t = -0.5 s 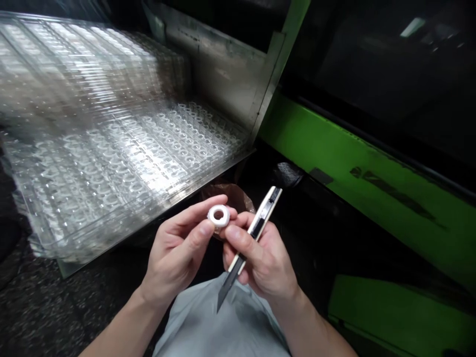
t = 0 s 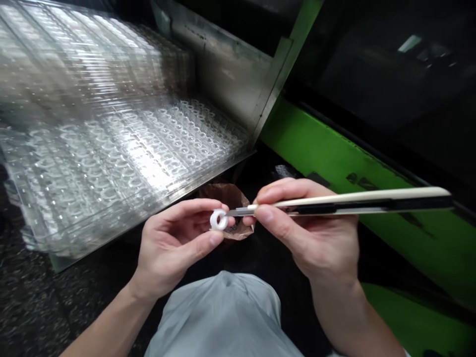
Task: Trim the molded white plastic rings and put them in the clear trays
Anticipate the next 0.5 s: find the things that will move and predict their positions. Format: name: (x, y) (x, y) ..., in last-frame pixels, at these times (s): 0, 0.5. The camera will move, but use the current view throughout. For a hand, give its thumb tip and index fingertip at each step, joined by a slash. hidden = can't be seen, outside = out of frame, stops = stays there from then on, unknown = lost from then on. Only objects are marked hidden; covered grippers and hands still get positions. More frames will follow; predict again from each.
white plastic ring: (219, 220) (207, 221)
white and black utility knife: (346, 203) (318, 221)
left hand: (225, 233)/(222, 204) (214, 232)/(211, 208)
right hand: (258, 211)/(264, 204) (234, 222)/(234, 216)

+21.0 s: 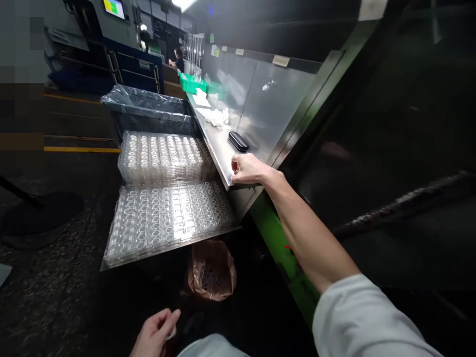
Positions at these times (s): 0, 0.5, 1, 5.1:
white plastic ring: (171, 332) (193, 308) (195, 309) hidden
red air blow gun: (289, 249) (289, 249) (289, 249) outside
left hand: (181, 308)/(171, 332) (201, 287)/(191, 309) (203, 289)/(193, 312) unknown
right hand: (237, 180)/(236, 171) (244, 176)/(242, 172) (250, 176)/(243, 177) outside

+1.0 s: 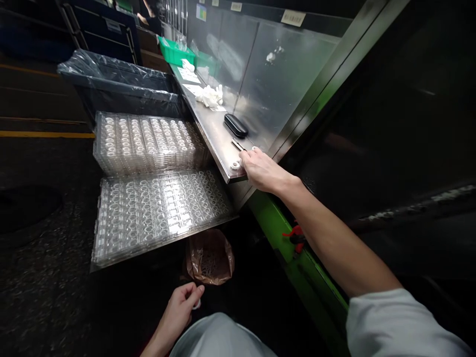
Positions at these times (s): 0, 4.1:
red air blow gun: (297, 237) outside
right hand: (251, 167)/(243, 168) outside

